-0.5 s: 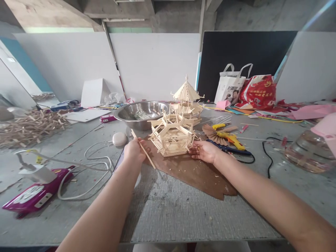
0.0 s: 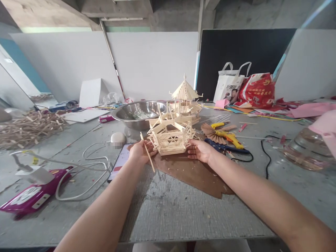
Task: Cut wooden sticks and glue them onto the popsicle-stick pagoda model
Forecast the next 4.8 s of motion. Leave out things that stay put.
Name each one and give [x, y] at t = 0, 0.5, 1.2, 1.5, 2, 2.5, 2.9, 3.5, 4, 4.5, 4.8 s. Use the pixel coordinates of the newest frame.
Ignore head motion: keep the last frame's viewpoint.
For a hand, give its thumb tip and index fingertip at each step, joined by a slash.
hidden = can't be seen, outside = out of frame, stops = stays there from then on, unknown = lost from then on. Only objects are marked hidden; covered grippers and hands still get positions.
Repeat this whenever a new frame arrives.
roofless hexagonal stick pagoda model: [171, 135] [175, 130] [177, 121] [178, 120] [178, 133] [179, 133] [179, 133] [178, 134] stops
long wooden stick: [148, 153] [149, 150] [149, 142] [149, 143] [149, 152] hidden hidden hidden hidden [149, 172] [149, 195]
short wooden stick: hidden hidden hidden hidden hidden hidden hidden hidden hidden [152, 148] [163, 163]
left hand: [145, 142]/[146, 143] [146, 137]/[148, 140] [146, 128]/[149, 132] [146, 129]/[149, 132] [151, 137]/[152, 140] unknown
right hand: [188, 141]/[189, 144] [193, 140]/[191, 142] [199, 129]/[194, 132] [199, 130]/[194, 132] [199, 138]/[197, 141] [198, 140]/[197, 141] [197, 141]/[196, 141] [196, 142]/[195, 143] [192, 146]/[190, 146] [188, 148]/[187, 146] [190, 148]/[189, 149]

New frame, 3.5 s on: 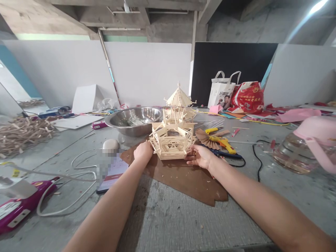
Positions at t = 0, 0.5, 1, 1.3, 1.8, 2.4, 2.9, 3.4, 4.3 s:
long wooden stick: hidden hidden [142, 181] [141, 205] [163, 216] [167, 195] [182, 171] [177, 179] [176, 168]
short wooden stick: hidden hidden [146, 156] [156, 172] [186, 180] [189, 175] stops
short wooden stick: hidden hidden hidden hidden hidden hidden hidden [184, 180] [185, 164]
left hand: [150, 148]/[150, 149] [140, 153]/[143, 153] [141, 164]/[142, 161] [150, 180]/[148, 181] [173, 191]/[174, 193] [181, 178]/[186, 183] [184, 173]/[185, 159] [183, 171]/[184, 166] [178, 169]/[178, 174]
right hand: [190, 148]/[189, 149] [186, 152]/[185, 152] [183, 154]/[182, 153] [184, 154]/[183, 156] [180, 156]/[179, 158] [188, 162]/[181, 158] [192, 164]/[190, 165] [195, 153]/[195, 154] [195, 158]/[193, 158]

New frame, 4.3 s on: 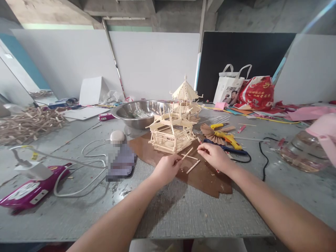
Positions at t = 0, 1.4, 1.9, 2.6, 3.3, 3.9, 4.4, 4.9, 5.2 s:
yellow hot glue gun: [228, 139] [228, 139] [228, 139] [227, 135] [230, 122] [229, 120] [221, 133] [217, 137] [215, 140]
short wooden stick: [190, 157] [187, 157] [186, 154] [185, 153] [182, 148] stops
left hand: [182, 161]/[182, 166] [181, 162]/[182, 163] [181, 161]/[180, 164] [180, 160]/[181, 163] [181, 155]/[180, 160] [180, 153]/[178, 156] [179, 156]/[177, 156] [176, 153]/[177, 155] [176, 153]/[177, 155]
right hand: [199, 151]/[197, 151] [204, 146]/[204, 145] [220, 148]/[229, 154] [232, 139]/[232, 136] [234, 125]/[230, 125] [231, 124]/[229, 125] [215, 144]/[215, 145] [210, 145]/[210, 146] [209, 147]/[210, 151]

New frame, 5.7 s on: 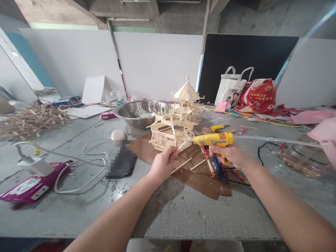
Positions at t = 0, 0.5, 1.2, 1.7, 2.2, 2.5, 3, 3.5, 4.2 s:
yellow hot glue gun: [215, 141] [215, 140] [215, 141] [214, 141] [214, 141] [213, 142] [211, 129] [181, 122] [177, 122]
short wooden stick: [181, 146] [181, 146] [181, 146] [181, 146] [181, 146] [181, 146] [155, 132] [152, 132] [155, 134]
left hand: [177, 153]/[178, 155] [177, 153]/[178, 154] [177, 153]/[178, 154] [177, 153]/[178, 154] [177, 153]/[177, 154] [177, 153]/[178, 154] [156, 138]/[156, 142] [154, 140]/[156, 139] [156, 141]/[157, 142]
right hand: [209, 148]/[210, 150] [209, 148]/[211, 151] [209, 148]/[211, 151] [208, 150]/[210, 151] [208, 149]/[211, 151] [207, 149]/[212, 154] [208, 133]/[206, 139] [177, 129]/[183, 131] [174, 131]/[181, 131]

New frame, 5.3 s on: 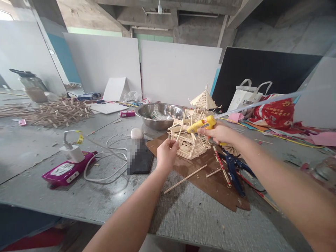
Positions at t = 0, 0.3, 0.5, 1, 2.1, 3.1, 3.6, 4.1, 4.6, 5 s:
yellow hot glue gun: [203, 125] [219, 127] [221, 127] [219, 128] [215, 127] [214, 127] [209, 126] [208, 126] stops
left hand: [178, 142]/[177, 146] [179, 140]/[177, 145] [181, 139]/[178, 144] stops
right hand: [199, 132]/[203, 134] [214, 131]/[216, 135] [216, 131]/[216, 134] [215, 132]/[215, 136] [210, 131]/[211, 135] [209, 132]/[210, 135] [205, 130]/[205, 133] unknown

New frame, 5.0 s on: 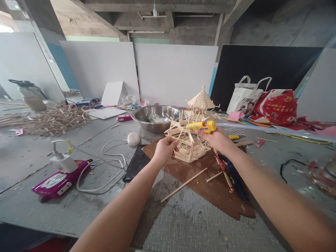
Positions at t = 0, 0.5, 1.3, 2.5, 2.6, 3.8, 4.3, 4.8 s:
yellow hot glue gun: [203, 127] [203, 127] [203, 127] [204, 128] [204, 128] [212, 128] [232, 129] [222, 128]
left hand: [179, 141]/[177, 147] [179, 141]/[176, 146] [178, 140]/[175, 146] [181, 141]/[177, 146] [181, 141]/[177, 146] [170, 136]/[169, 147] [194, 164]/[185, 169] [190, 160]/[184, 156]
right hand: [196, 132]/[201, 136] [197, 132]/[200, 133] [197, 131]/[201, 136] [200, 133]/[204, 139] [200, 134]/[204, 139] [207, 133]/[209, 138] [228, 130]/[224, 135] [221, 125]/[215, 128]

